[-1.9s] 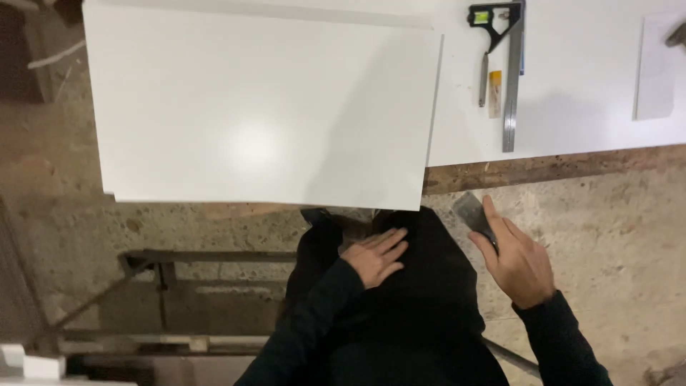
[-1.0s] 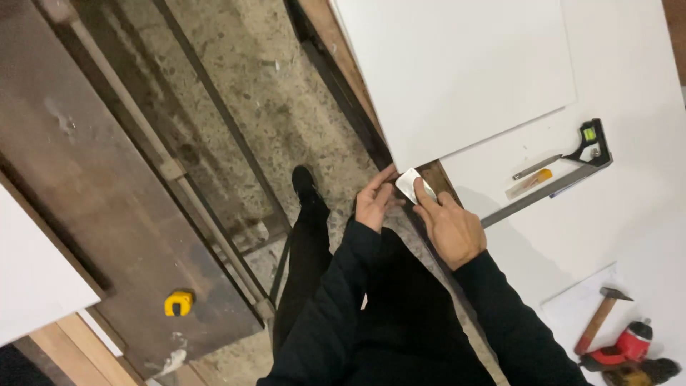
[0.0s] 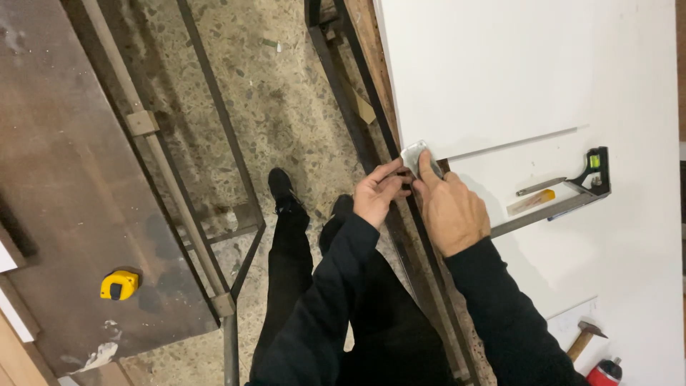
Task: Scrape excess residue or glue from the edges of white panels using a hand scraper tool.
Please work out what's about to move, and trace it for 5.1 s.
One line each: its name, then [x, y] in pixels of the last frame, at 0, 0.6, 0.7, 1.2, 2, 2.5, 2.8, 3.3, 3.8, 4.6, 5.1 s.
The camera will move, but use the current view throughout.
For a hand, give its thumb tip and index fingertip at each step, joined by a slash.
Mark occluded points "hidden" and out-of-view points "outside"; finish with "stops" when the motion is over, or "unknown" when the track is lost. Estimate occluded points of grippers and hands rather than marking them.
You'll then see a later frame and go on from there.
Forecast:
metal hand scraper: [423, 164] [417, 159] [411, 167] [405, 153] [403, 68] [389, 65] [380, 11] [375, 29] outside outside outside
left hand: [398, 180]/[401, 160] [406, 184]/[401, 164] [404, 180]/[400, 164] [405, 179]/[401, 169] [413, 165]/[404, 164] [412, 166]/[401, 165] [417, 161]/[407, 163] [417, 161]/[406, 163] [424, 170]/[409, 171] [427, 171]/[413, 173] [426, 176]/[413, 176]
right hand: [416, 184]/[427, 152] [409, 182]/[418, 148] [404, 189]/[413, 156] [399, 176]/[407, 140] [395, 90]/[407, 58] [384, 89]/[391, 53] [374, 30]/[386, 5] [366, 53]/[374, 16] outside outside outside

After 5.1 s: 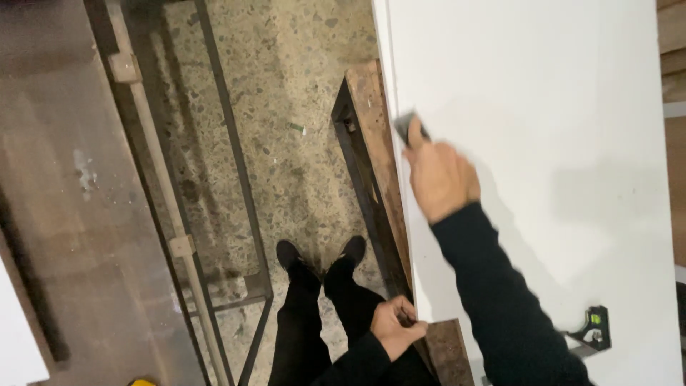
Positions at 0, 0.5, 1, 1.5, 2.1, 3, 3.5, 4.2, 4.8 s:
metal hand scraper: [412, 132] [421, 151] [422, 74] [414, 52] outside [485, 107] [425, 152] [428, 230] [440, 259]
left hand: [425, 323]/[413, 322] [431, 307]/[411, 305] [429, 243]/[412, 247] [431, 244]/[414, 249] [429, 250]/[411, 254] [362, 48]/[356, 26] outside [389, 141]/[394, 94] [370, 144]/[375, 85]
right hand: [405, 152]/[417, 125] [410, 169]/[421, 140] [411, 96]/[428, 67] [401, 70]/[421, 38] [392, 25]/outside [466, 111]/[506, 90] [410, 162]/[447, 134] [419, 237]/[448, 214] [430, 265]/[459, 247]

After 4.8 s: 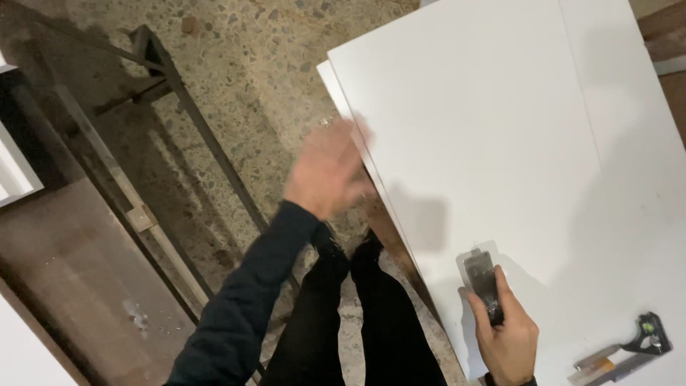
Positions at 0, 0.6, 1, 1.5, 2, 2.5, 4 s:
metal hand scraper: [483, 285] [479, 286] [413, 296] [411, 236] [389, 206] [388, 200] [498, 248]
left hand: [376, 185]/[363, 126] [371, 199]/[369, 173] [403, 263]/[406, 266] [364, 255]/[382, 237] [383, 266]/[394, 241] [384, 268]/[395, 243] [401, 232]/[397, 186]
right hand: [473, 294]/[501, 267] [469, 294]/[500, 267] [413, 314]/[427, 277] [410, 255]/[415, 220] [388, 228]/[386, 195] [384, 222]/[388, 187] [488, 263]/[508, 237]

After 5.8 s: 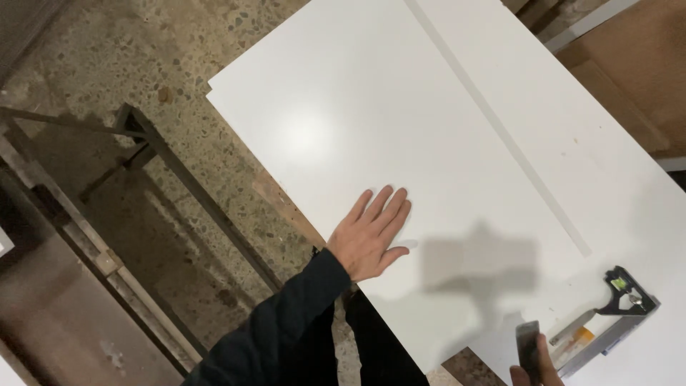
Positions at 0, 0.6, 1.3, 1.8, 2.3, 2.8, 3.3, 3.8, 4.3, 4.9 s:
metal hand scraper: hidden [522, 359] [587, 366] [617, 366] [498, 322] outside outside outside outside [659, 347]
large white panel: [397, 161] [404, 178] [411, 178] [410, 179] [414, 187] [445, 229] [461, 155] [627, 263] [483, 158] [474, 166]
small clear case with yellow cap: [573, 343] [573, 343] [573, 343] [611, 336] [601, 345] stops
left hand: [408, 238]/[399, 189] [312, 96]/[271, 63] [319, 136]/[285, 110] [309, 141]/[279, 114] [290, 135]/[266, 121] [261, 79]/[237, 71] outside unknown

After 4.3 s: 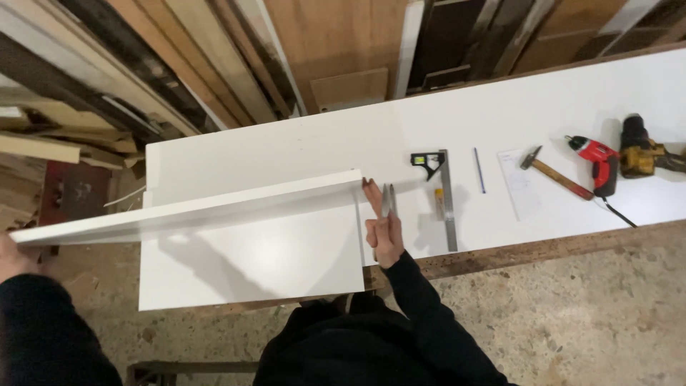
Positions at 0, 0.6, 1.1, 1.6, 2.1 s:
metal hand scraper: [387, 209] [352, 195] [365, 198] [215, 234] [49, 385]
large white panel: [209, 212] [208, 220] [227, 211] [139, 247] [7, 349]
left hand: outside [28, 258]/[39, 259] [79, 261]/[103, 256] [80, 303]/[94, 295] outside
right hand: [385, 211]/[376, 183] [351, 191]/[346, 168] [362, 167]/[364, 151] [197, 232]/[199, 200] outside/[39, 384]

